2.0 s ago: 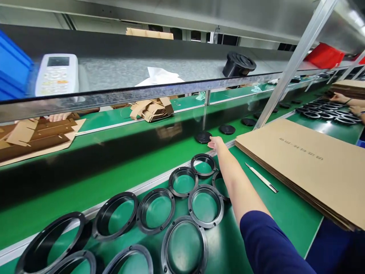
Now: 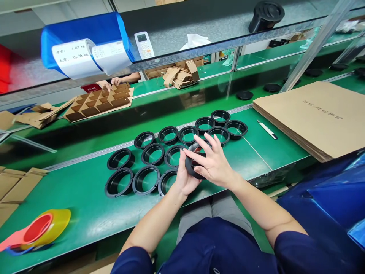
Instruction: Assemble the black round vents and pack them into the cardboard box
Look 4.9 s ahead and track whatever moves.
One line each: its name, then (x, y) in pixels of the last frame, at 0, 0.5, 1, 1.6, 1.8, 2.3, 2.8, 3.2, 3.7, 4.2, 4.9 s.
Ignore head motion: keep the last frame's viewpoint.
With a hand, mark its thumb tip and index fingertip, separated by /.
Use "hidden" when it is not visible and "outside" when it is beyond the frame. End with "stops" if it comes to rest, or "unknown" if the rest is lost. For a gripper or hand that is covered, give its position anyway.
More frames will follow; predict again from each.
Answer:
black round louvered vent: (197, 161) (208, 167) (207, 171) (206, 165) (206, 160) (211, 162) (212, 161) (216, 164) (218, 165) (214, 166) (211, 163)
left hand: (183, 149)/(200, 149) (187, 153)/(211, 152) (193, 156)/(208, 153) (194, 156)/(206, 153) (190, 150)/(207, 150) (198, 150)/(211, 151) (198, 149)/(214, 153) (201, 150)/(216, 153) (205, 152)/(218, 155) (200, 153)/(215, 156) (200, 152)/(213, 154)
right hand: (191, 172)/(184, 152) (205, 160)/(206, 137) (192, 155)/(192, 141) (215, 137)/(215, 124) (227, 144)/(220, 136) (221, 158)/(210, 156) (240, 149)/(222, 151) (243, 153)/(227, 154) (227, 163)/(218, 149) (232, 159)/(219, 152) (219, 174)/(212, 161)

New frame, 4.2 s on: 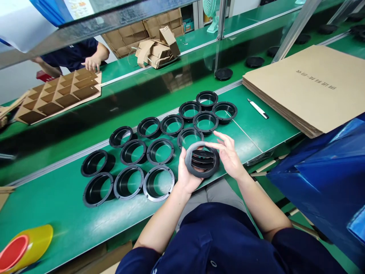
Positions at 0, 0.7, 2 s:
black round louvered vent: (202, 159) (199, 156) (231, 113)
left hand: (185, 147)/(202, 147) (185, 146)/(200, 145) (205, 154)/(216, 154)
right hand: (220, 152)/(205, 144) (206, 169)/(199, 154) (224, 118)/(233, 102)

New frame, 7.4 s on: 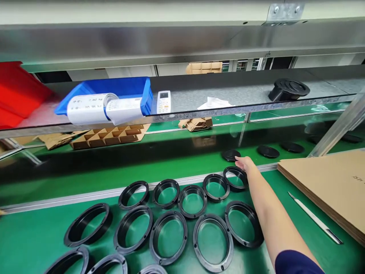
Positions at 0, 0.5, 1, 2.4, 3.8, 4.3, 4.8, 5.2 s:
black round louvered vent: (231, 155) (255, 165) outside outside (243, 216) (249, 225) (273, 270) outside
black flanged plastic ring: (244, 224) (244, 224) (244, 224) (244, 224) (244, 224) (244, 224) (270, 273) outside
right hand: (235, 157)/(236, 159) (251, 175)/(254, 177) outside outside (235, 236)/(239, 200) (248, 210)/(250, 190) unknown

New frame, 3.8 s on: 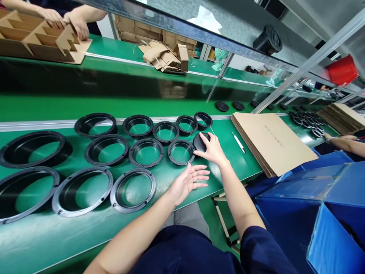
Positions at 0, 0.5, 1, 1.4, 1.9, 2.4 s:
black round louvered vent: (201, 142) (204, 146) (213, 160) (223, 174) (224, 180) (220, 185)
black flanged plastic ring: (200, 148) (200, 148) (211, 163) (223, 178) (223, 182) (218, 187)
left hand: (190, 161)/(207, 168) (194, 164)/(206, 171) (204, 174)/(205, 174) (211, 182)/(207, 169) (205, 184)/(210, 169) (204, 188)/(212, 172)
right hand: (193, 153)/(201, 134) (207, 137)/(210, 127) unknown

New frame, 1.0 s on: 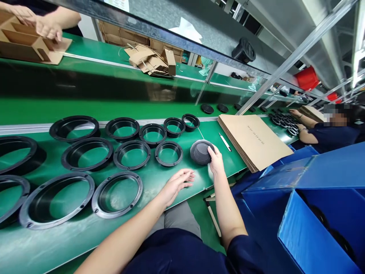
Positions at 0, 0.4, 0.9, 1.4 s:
black round louvered vent: (200, 159) (208, 172) (208, 176) (205, 181)
black flanged plastic ring: (200, 161) (209, 175) (208, 177) (205, 183)
left hand: (191, 172)/(193, 173) (198, 179)/(193, 168) (191, 181)/(194, 166) (190, 185)/(196, 169)

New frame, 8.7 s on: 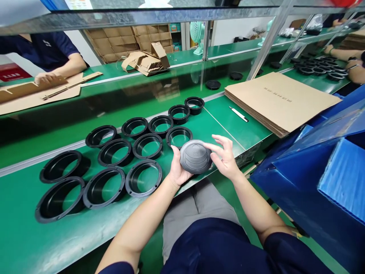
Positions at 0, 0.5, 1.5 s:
black round louvered vent: (196, 157) (197, 158) (196, 148)
left hand: (173, 144)/(199, 144) (175, 143)/(199, 147) (180, 144)/(202, 147)
right hand: (210, 152)/(203, 143) (209, 154)/(197, 153) (192, 162)/(193, 133)

